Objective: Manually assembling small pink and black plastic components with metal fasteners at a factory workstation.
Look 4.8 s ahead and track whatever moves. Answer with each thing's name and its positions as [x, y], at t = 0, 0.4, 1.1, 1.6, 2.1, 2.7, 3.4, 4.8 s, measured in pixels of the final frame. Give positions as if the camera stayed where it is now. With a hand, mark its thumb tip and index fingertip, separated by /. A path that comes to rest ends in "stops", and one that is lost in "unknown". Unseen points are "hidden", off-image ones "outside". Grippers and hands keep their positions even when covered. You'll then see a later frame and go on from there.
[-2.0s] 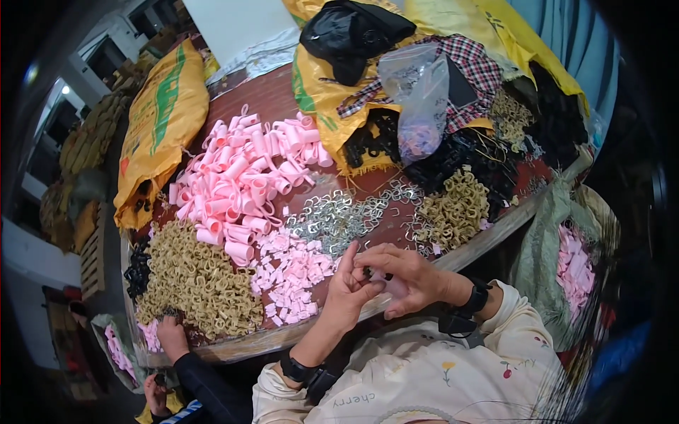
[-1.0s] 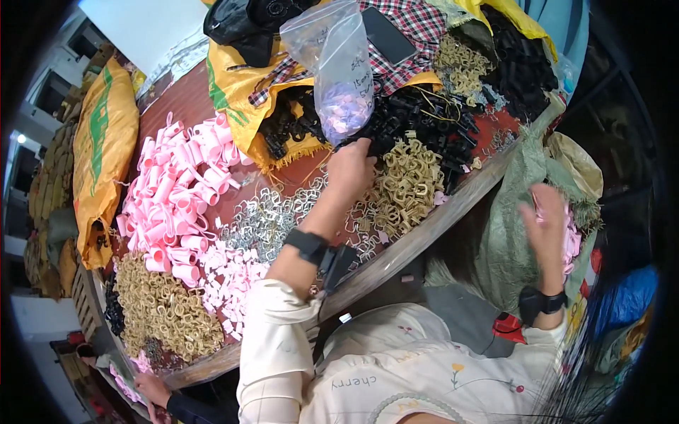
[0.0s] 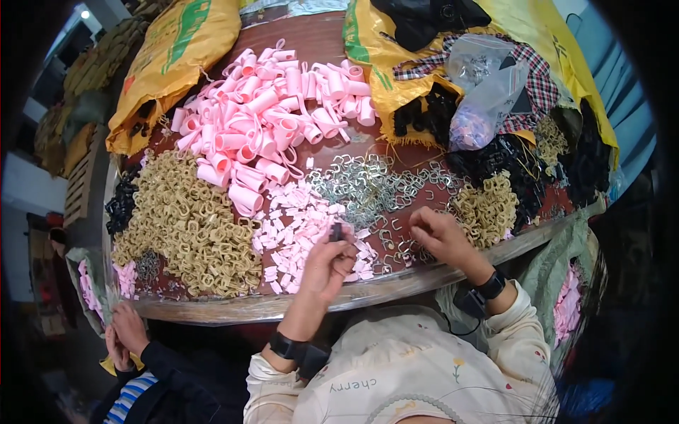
black plastic core: [336, 232] [362, 250] [350, 252] [348, 248] [351, 251] [360, 244] [367, 257] [358, 244]
small metal fastener: hidden [383, 241] [372, 247] [368, 242] [370, 242] [371, 252] hidden hidden
left hand: [346, 245]/[349, 226] [379, 251]/[377, 241] [371, 248]/[368, 246] [367, 246]/[363, 245] [370, 248]/[365, 247] [356, 244]/[369, 235] [368, 263]/[379, 250] [351, 253]/[361, 243]
right hand: [418, 230]/[418, 225] [389, 247]/[382, 237] [377, 247]/[372, 241] [378, 246]/[373, 252] [376, 248]/[372, 253] [380, 257]/[380, 251] [377, 268]/[379, 263] [427, 204]/[428, 197]

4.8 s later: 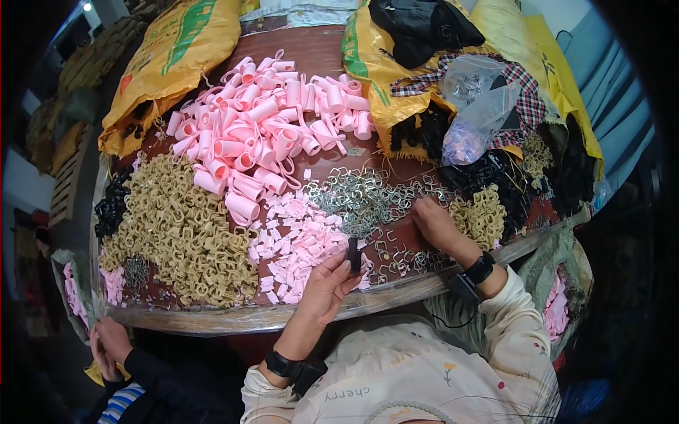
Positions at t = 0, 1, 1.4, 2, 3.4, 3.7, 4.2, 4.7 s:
black plastic core: [353, 254] [360, 250] [356, 254] [353, 257] [334, 260] [325, 257] [333, 260] [333, 262]
small metal fastener: hidden [382, 251] [371, 262] [362, 259] hidden hidden hidden hidden
left hand: [347, 264]/[356, 254] [351, 259]/[360, 248] [343, 264]/[356, 251] [340, 263]/[355, 255] [323, 270]/[336, 262] [313, 267]/[325, 254] [320, 272]/[337, 258] [323, 274]/[335, 261]
right hand: [418, 217]/[419, 210] [388, 249]/[396, 266] [380, 259]/[388, 278] [373, 265]/[371, 259] [352, 267]/[356, 260] [350, 264]/[355, 260] [354, 267]/[354, 268] [343, 268]/[348, 263]

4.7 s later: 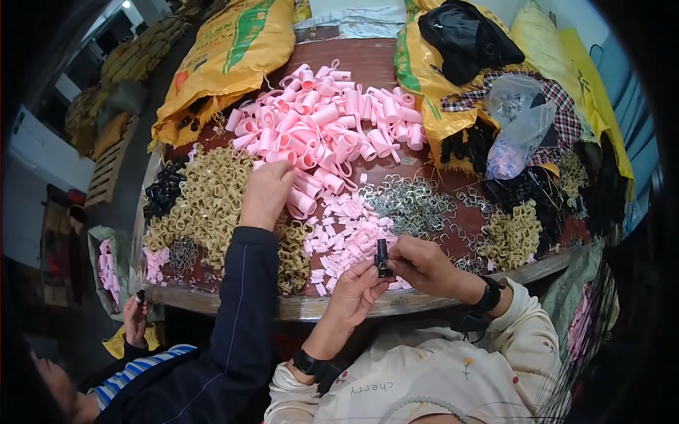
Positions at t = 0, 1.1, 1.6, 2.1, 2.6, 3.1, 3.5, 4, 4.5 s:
black plastic core: [382, 259] [360, 269] [311, 265] [324, 254] [345, 256] [345, 260] [333, 257] [325, 252] [344, 253]
tan plastic ring clip: hidden hidden hidden [340, 257] [356, 259] [349, 274] [337, 269] [330, 264] [347, 265]
left hand: [372, 269]/[383, 258] [352, 283]/[359, 273] [309, 275]/[312, 267] [318, 265]/[325, 257] [338, 267]/[343, 255] [342, 275]/[345, 264] [333, 270]/[336, 261] [332, 266]/[327, 255] [342, 269]/[339, 256]
right hand: [392, 263]/[397, 259] [363, 278]/[373, 273] [318, 239]/[316, 233] [343, 255]/[341, 258] [356, 258]/[363, 254] [345, 274]/[356, 268] [355, 259]/[362, 251] [362, 251]/[367, 249] [355, 261]/[361, 266]

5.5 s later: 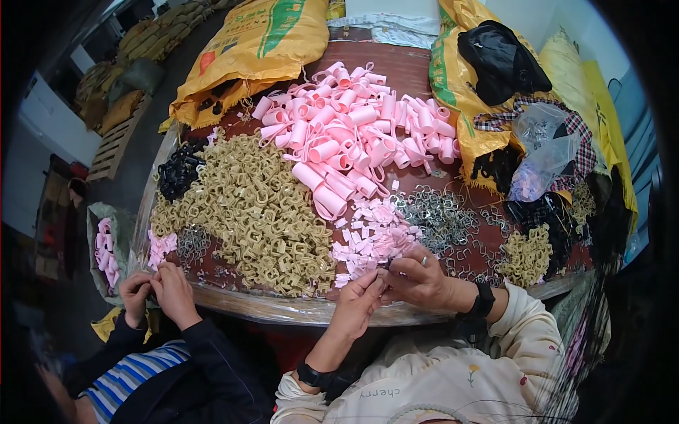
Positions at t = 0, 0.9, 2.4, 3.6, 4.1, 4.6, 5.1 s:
black plastic core: [386, 268] [372, 255] hidden hidden hidden hidden hidden
black plastic core: hidden hidden hidden [403, 254] [426, 257] [416, 253] [429, 259]
pink plastic housing with loop: hidden [431, 222] [599, 309] hidden hidden hidden hidden
left hand: [379, 279]/[390, 272] [363, 260]/[366, 251] [471, 271]/[467, 246] [394, 255]/[398, 251] [423, 264]/[424, 257] [428, 261]/[424, 260] [431, 266]/[432, 257]
right hand: [392, 286]/[385, 273] [435, 201]/[420, 203] [595, 303]/[604, 299] [461, 256]/[462, 255] [458, 251]/[459, 246] [442, 246]/[445, 241] [440, 257]/[444, 254]

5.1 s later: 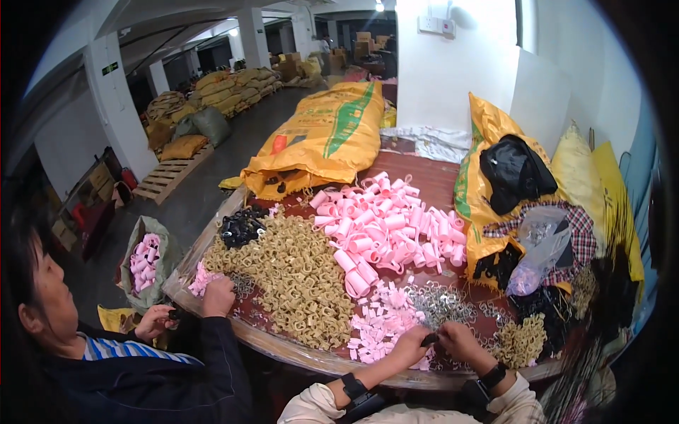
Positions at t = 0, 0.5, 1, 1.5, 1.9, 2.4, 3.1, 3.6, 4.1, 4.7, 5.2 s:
black plastic core: [430, 339] [417, 339] [426, 341] [431, 345] [424, 339] [413, 331] [411, 320] [423, 345] [426, 339] [431, 327] [415, 326]
left hand: [430, 345]/[432, 338] [415, 345]/[416, 340] [422, 345]/[427, 334] [436, 349]/[438, 339] [433, 339]/[434, 331] [413, 332]/[423, 326] [401, 321]/[411, 318] [415, 348]/[422, 347] [415, 341]/[422, 340] [422, 332]/[427, 330] [410, 331]/[414, 329]
right hand: [439, 339]/[444, 337] [444, 337]/[447, 336] [448, 339]/[448, 334] [444, 343]/[445, 348] [439, 335]/[439, 339] [434, 330]/[435, 332] [425, 327]/[426, 325] [426, 356]/[430, 353] [432, 351]/[436, 343] [445, 350]/[448, 344] [426, 336]/[429, 333]

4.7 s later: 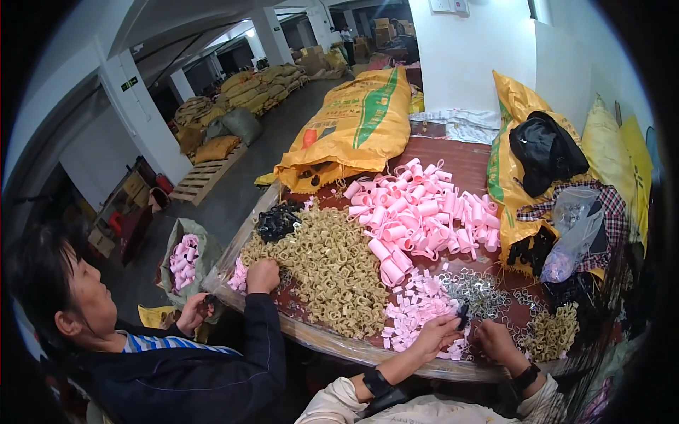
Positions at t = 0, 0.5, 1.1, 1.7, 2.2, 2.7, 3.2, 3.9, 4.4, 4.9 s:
black plastic core: [463, 316] [447, 314] [448, 317] [461, 322] [460, 323] [454, 327] [449, 328] [437, 334] [428, 327] [431, 329]
small metal fastener: hidden hidden hidden hidden [498, 326] [461, 321] [464, 324] [440, 336] hidden hidden
left hand: [454, 321]/[459, 319] [441, 319]/[446, 317] [441, 319]/[445, 320] [453, 323]/[456, 324] [452, 325]/[456, 323] [444, 328]/[453, 326] [440, 330]/[449, 327] [425, 340]/[433, 337] [420, 335]/[429, 329] [421, 337]/[431, 332]
right hand: [477, 340]/[480, 333] [459, 325]/[462, 322] [510, 323]/[512, 318] [510, 339]/[514, 333] [502, 330]/[503, 329] [460, 330]/[458, 329] [466, 329]/[464, 331] [443, 334]/[443, 337] stops

